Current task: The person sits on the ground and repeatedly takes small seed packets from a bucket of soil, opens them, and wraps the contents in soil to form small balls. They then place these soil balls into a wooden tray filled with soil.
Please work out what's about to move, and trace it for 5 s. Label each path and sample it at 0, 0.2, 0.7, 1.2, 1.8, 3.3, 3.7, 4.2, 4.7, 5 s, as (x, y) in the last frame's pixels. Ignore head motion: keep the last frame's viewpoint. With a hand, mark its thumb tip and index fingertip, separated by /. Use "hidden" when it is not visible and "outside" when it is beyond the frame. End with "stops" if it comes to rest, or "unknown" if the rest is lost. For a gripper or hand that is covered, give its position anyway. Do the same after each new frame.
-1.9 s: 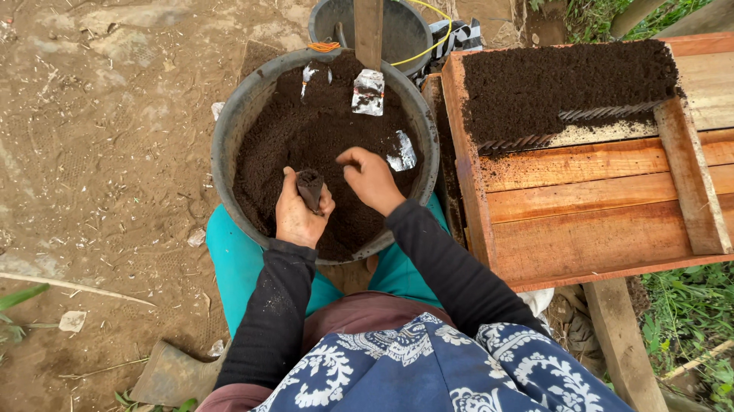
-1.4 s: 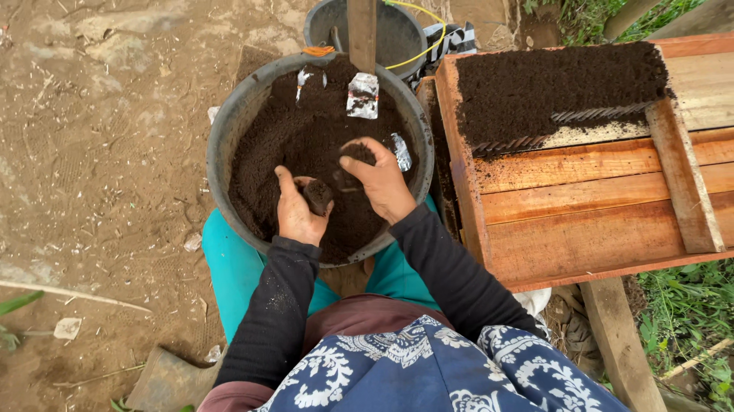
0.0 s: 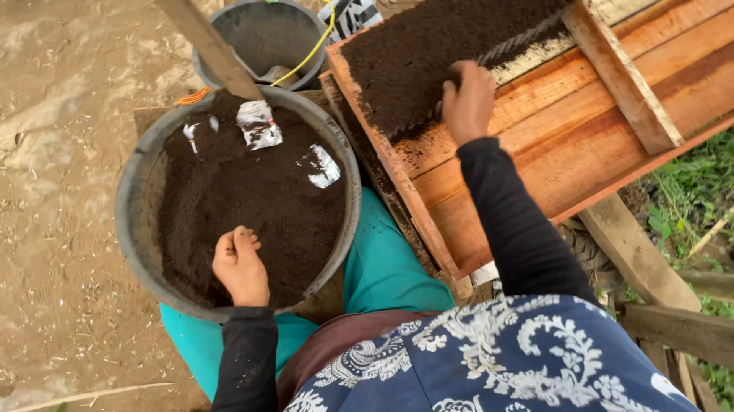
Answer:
small plastic seedling bag: hidden hidden (311, 168) (304, 234) (273, 248) (282, 233) (280, 231) (253, 248) (248, 255) (266, 243)
left hand: (239, 232)/(248, 234) (237, 239)/(249, 241) (222, 253)/(232, 250) (304, 247)/(304, 245) (266, 245)/(273, 240) (289, 241)/(294, 229) (276, 230)/(290, 219) (223, 231)/(244, 242) (203, 240)/(234, 246) (221, 238)/(252, 229)
right hand: (451, 83)/(454, 69) (346, 159)/(347, 169) (319, 193)/(317, 187) (314, 225)/(309, 219) (283, 247)/(274, 234) (284, 206)/(276, 190) (300, 237)/(280, 242) (278, 247)/(272, 234) (260, 218)/(264, 196) (237, 206)/(234, 189)

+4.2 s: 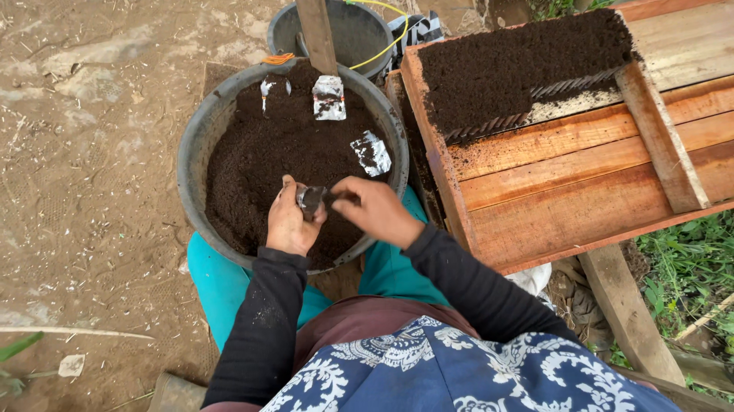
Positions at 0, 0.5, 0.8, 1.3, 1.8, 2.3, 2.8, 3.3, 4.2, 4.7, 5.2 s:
small plastic seedling bag: (311, 201) (305, 207) (312, 206) (291, 203) (295, 208) (310, 183) (556, 110) (541, 99) hidden hidden hidden
small plastic seedling bag: hidden hidden hidden hidden hidden hidden hidden hidden (341, 190) (317, 218) (313, 213)
left hand: (285, 180)/(303, 194) (269, 182)/(295, 195) (276, 189)/(301, 191) (269, 182)/(288, 194) (262, 182)/(288, 193) (278, 163)/(309, 161) (342, 219)/(328, 213) (343, 217)/(333, 209) (292, 200)/(298, 198) (314, 212)/(320, 226) (316, 219)/(308, 200)
right hand: (336, 205)/(332, 193) (321, 177)/(326, 160) (315, 156)/(316, 140) (327, 179)/(308, 172) (313, 181)/(317, 164) (313, 187)/(316, 168) (555, 106)/(565, 109) (535, 89)/(537, 92) (353, 180)/(352, 178) (345, 191)/(347, 174) (327, 210)/(322, 207)

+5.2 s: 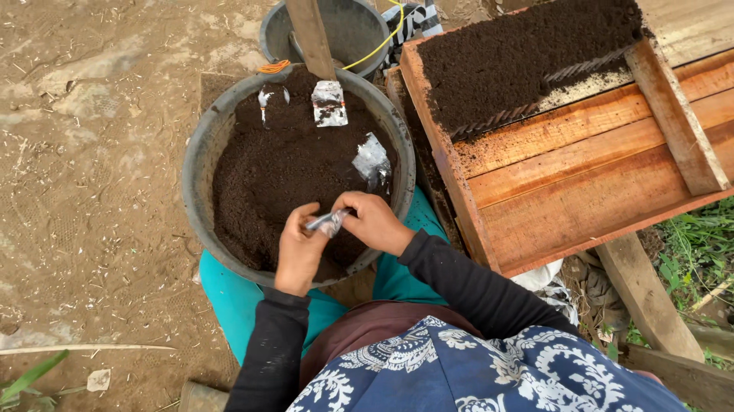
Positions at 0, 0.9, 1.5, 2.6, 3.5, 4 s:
small plastic seedling bag: (326, 222) (317, 202) (329, 207) (291, 223) (296, 216) (298, 226)
left hand: (330, 228)/(319, 210) (311, 212)/(314, 205) (326, 215)/(332, 208) (263, 194)/(286, 211) (265, 197)/(288, 207) (266, 200)/(284, 217)
right hand: (339, 217)/(333, 215) (317, 152)/(317, 143) (344, 199)/(332, 186) (325, 218)/(326, 197) (327, 196)/(309, 193) (311, 195)/(311, 180)

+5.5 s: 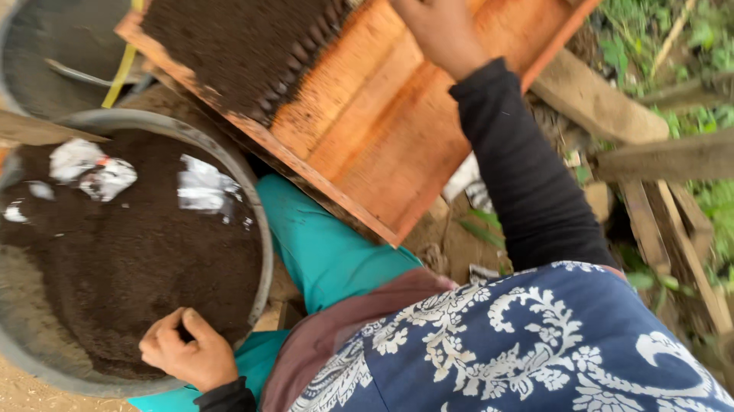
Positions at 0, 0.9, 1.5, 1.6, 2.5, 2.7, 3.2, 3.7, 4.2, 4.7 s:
small plastic seedling bag: hidden hidden hidden hidden hidden (176, 278) (178, 313) (195, 311) (112, 352) (172, 284)
left hand: (184, 313)/(182, 312) (222, 279)/(214, 278) (172, 337)/(168, 334) (166, 349)/(162, 346) (136, 377)/(146, 363) (135, 351)/(149, 330) (182, 311)/(196, 312) (180, 308)/(174, 296) (90, 370)/(82, 362) (179, 295)/(174, 283)
right hand: outside/(423, 5) (520, 193)/(517, 190) (502, 105)/(502, 93) (506, 116)/(509, 111) (216, 274)/(218, 262) (174, 274)/(175, 268) (188, 317)/(176, 304) (198, 300)/(195, 301) (179, 309)/(173, 295) (85, 282)/(82, 257)

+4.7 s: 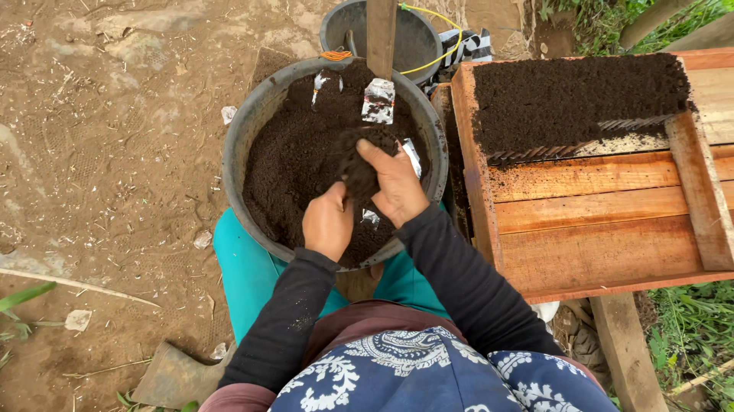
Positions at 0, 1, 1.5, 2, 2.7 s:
small plastic seedling bag: (347, 192) (341, 206) (315, 204) (333, 197) (570, 139)
left hand: (344, 202)/(348, 193) (322, 171)/(342, 188) (293, 171)/(305, 189) (300, 182)/(316, 191) (334, 167)/(348, 181)
right hand: (357, 144)/(364, 133) (350, 214)/(345, 201) (330, 221)/(324, 203) (330, 155)/(338, 137) (558, 134)/(568, 131)

